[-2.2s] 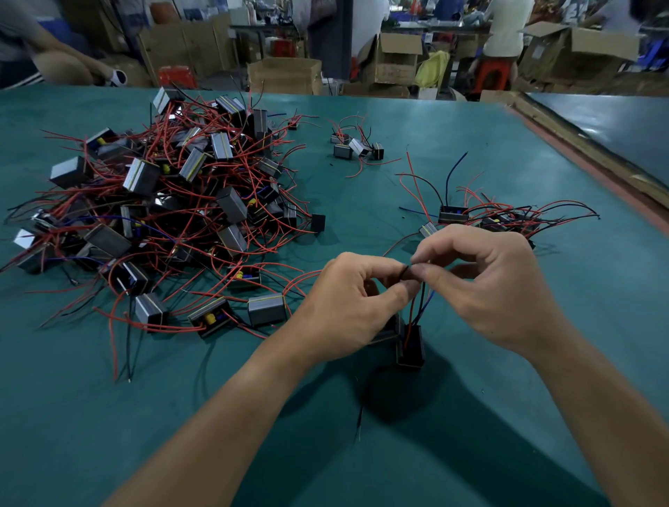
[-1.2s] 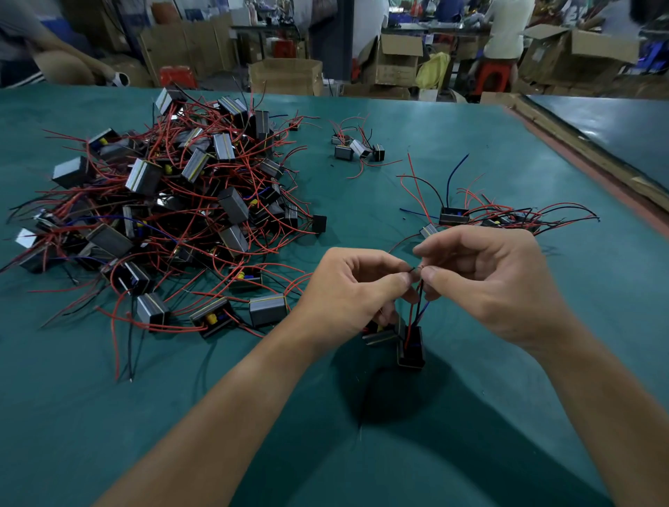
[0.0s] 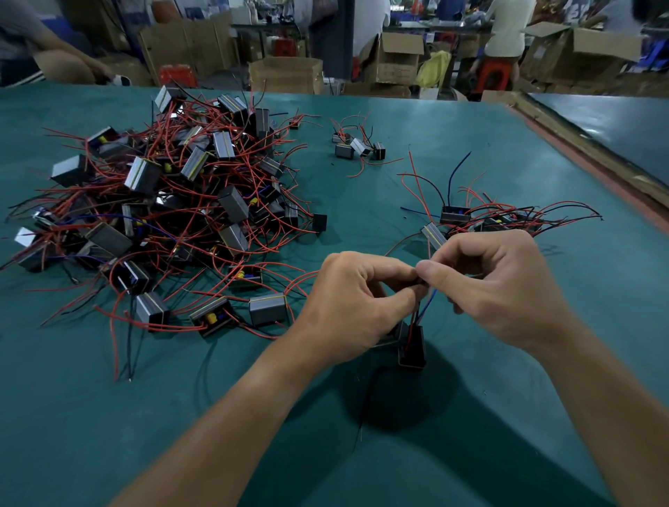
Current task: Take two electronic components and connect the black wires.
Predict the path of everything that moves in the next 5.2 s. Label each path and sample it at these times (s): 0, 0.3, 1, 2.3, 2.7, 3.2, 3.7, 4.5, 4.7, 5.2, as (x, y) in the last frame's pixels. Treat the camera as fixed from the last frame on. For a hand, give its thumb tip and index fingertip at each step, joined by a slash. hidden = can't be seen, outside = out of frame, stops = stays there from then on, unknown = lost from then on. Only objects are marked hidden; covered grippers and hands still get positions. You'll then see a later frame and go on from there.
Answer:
black box component with wires: (412, 347) (412, 349) (413, 347) (407, 366) stops
grey box component with wires: (391, 338) (391, 333) (385, 336) (396, 341) (399, 338) (402, 334) (405, 331) (401, 334) stops
left hand: (419, 285)/(427, 290) (424, 281)/(426, 292) (413, 286)/(422, 297) (424, 314)/(430, 329) (425, 305)/(428, 322) (418, 299)/(432, 309) (418, 296)/(423, 310) (429, 302)/(426, 317) (427, 324)/(430, 337) (431, 309)/(425, 331)
right hand: (418, 263)/(432, 285) (420, 265)/(424, 273) (424, 278)/(414, 274) (434, 310)/(436, 309) (421, 293)/(431, 296) (428, 285)/(422, 280) (424, 286)/(418, 284) (435, 296)/(437, 303) (442, 323)/(444, 323) (428, 297)/(442, 303)

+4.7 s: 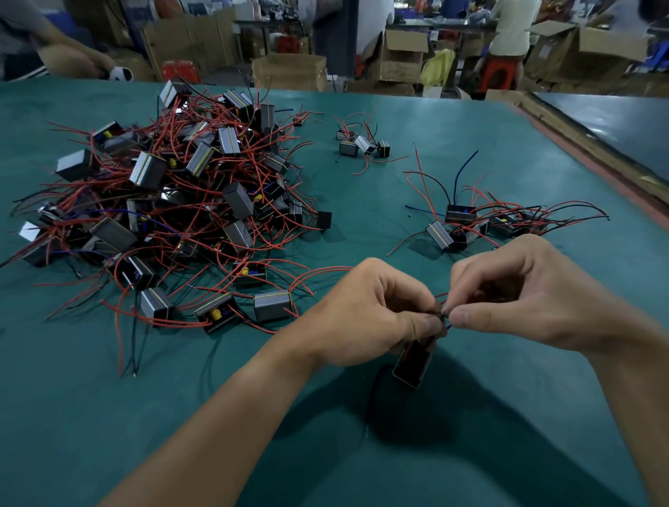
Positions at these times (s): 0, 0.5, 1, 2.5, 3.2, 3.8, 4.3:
grey metal component with red and black wires: (272, 305) (272, 305) (272, 305) (353, 301) (364, 323) (361, 272) (371, 286)
black component with yellow part and wires: hidden hidden hidden (406, 309) (427, 296) (437, 289) (439, 293)
left hand: (433, 323)/(436, 336) (437, 308)/(432, 330) (424, 290)/(427, 291) (384, 250)/(362, 259) (392, 292)/(368, 282) (379, 271)/(359, 253) (351, 306)/(380, 283)
right hand: (449, 322)/(451, 321) (435, 295)/(449, 302) (432, 271)/(443, 281) (370, 319)/(380, 331) (444, 249)/(436, 257) (493, 235)/(479, 223) (455, 244)/(440, 244)

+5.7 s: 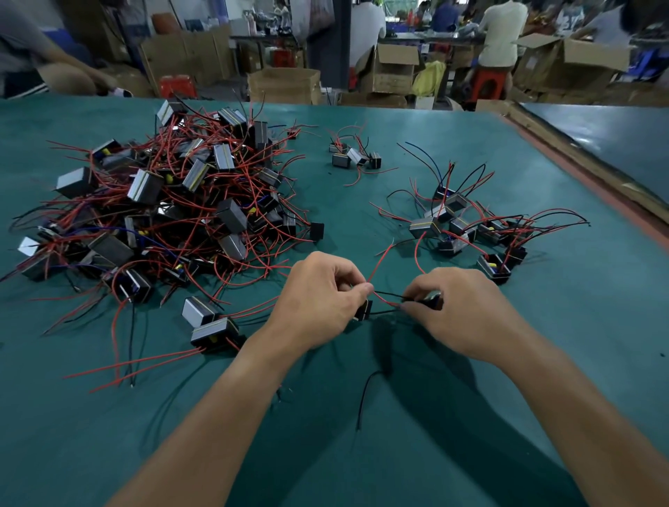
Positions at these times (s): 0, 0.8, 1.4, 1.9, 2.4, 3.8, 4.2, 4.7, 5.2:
grey metal component with red and black wires: (362, 310) hidden hidden hidden hidden hidden (352, 321) (352, 323) hidden
black component with yellow part and wires: (432, 301) hidden hidden (445, 321) (445, 320) (430, 339) (431, 334) (429, 339) (430, 339)
left hand: (370, 285)/(364, 299) (374, 293)/(368, 304) (395, 302)/(383, 289) (398, 331)/(395, 315) (390, 293)/(379, 300) (392, 280)/(393, 285) (395, 280)/(395, 279) (396, 285)/(394, 288) (393, 284)/(393, 292)
right hand: (398, 302)/(404, 302) (417, 294)/(430, 296) (400, 311)/(404, 301) (422, 283)/(418, 286) (431, 263)/(420, 254) (396, 307)/(401, 316) (405, 289)/(404, 294) (396, 303)/(398, 313) (402, 296)/(401, 304)

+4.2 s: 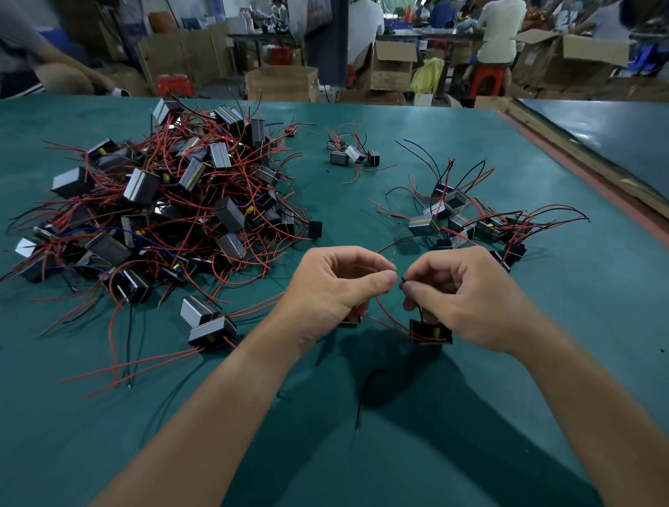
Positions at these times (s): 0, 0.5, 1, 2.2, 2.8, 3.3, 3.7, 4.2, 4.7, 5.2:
left hand: (393, 278)/(392, 276) (394, 283)/(392, 286) (391, 282)/(391, 289) (401, 298)/(419, 296) (402, 303)/(403, 301) (398, 301)/(398, 309) (398, 302)/(397, 309) (395, 305)/(400, 311) (400, 300)/(405, 310) (400, 293)/(405, 300)
right hand: (403, 287)/(402, 292) (394, 301)/(396, 310) (400, 293)/(399, 302) (400, 288)/(399, 281) (401, 283)/(396, 290) (402, 284)/(402, 291) (399, 289)/(402, 290) (401, 292)/(405, 301) (406, 293)/(415, 310) (404, 290)/(419, 313)

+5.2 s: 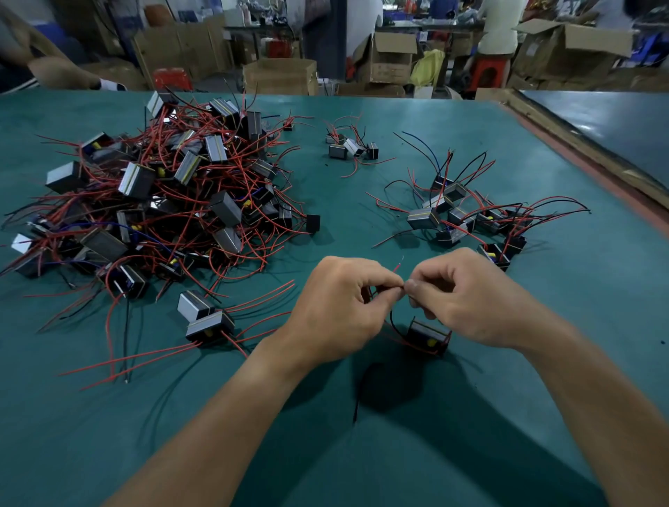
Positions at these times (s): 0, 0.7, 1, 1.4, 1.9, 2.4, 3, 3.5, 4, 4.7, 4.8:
black component with yellow part and wires: (426, 338) (425, 343) (425, 343) (426, 340) (426, 342) (424, 340) (416, 348) stops
left hand: (398, 286)/(403, 293) (393, 298)/(398, 309) (397, 303)/(403, 312) (401, 298)/(405, 303) (401, 298)/(402, 306) (397, 292)/(401, 303) (400, 299)/(400, 309) (405, 295)/(409, 298) (391, 283)/(392, 294) (400, 299)/(398, 310) (401, 303)/(402, 312)
right hand: (402, 284)/(417, 306) (403, 293)/(406, 298) (403, 292)/(415, 305) (407, 284)/(415, 303) (404, 286)/(411, 305) (406, 292)/(404, 290) (401, 304)/(415, 314) (412, 292)/(416, 309) (397, 275)/(394, 278) (407, 295)/(406, 306) (405, 297)/(409, 312)

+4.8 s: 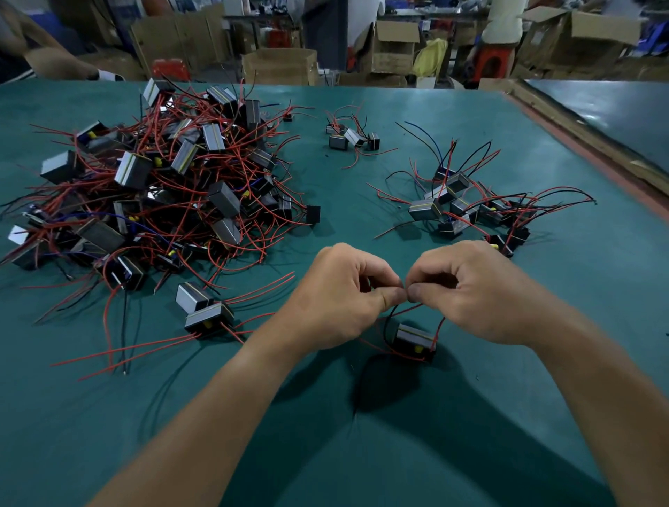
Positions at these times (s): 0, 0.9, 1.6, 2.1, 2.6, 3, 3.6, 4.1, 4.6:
black component with yellow part and wires: (414, 342) (417, 342) (415, 343) (415, 341) (403, 312) (403, 309) (411, 324) stops
left hand: (403, 294)/(403, 303) (394, 280)/(395, 295) (403, 287)/(405, 290) (406, 282)/(404, 292) (370, 254)/(370, 265) (368, 249)/(368, 265) (363, 257)/(366, 273) (371, 259)/(369, 275) (372, 238)/(377, 264)
right hand: (407, 288)/(411, 303) (402, 282)/(402, 285) (402, 280)/(414, 294) (408, 272)/(421, 292) (369, 324)/(377, 322) (373, 314)/(365, 303) (412, 309)/(428, 312) (397, 283)/(411, 269) (395, 280)/(410, 272)

